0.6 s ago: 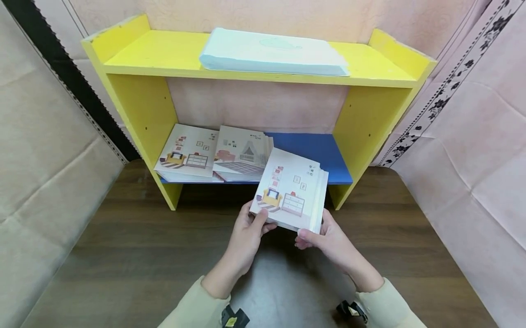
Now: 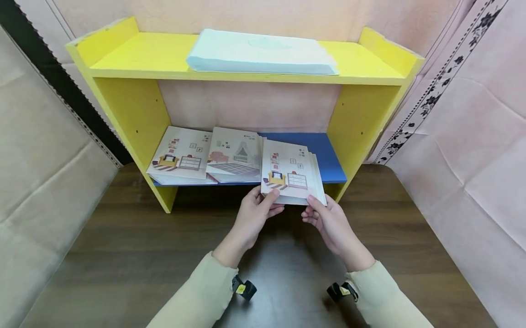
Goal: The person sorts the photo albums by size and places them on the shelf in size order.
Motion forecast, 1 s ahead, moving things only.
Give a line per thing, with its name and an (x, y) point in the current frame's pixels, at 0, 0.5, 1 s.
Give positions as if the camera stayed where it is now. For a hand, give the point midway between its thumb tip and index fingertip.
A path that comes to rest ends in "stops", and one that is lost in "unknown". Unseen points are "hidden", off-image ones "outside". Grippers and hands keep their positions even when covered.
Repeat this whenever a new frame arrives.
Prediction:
stack of white illustrated photo albums: (290, 171) (286, 158) (286, 153)
right hand: (306, 196) (304, 182) (302, 180)

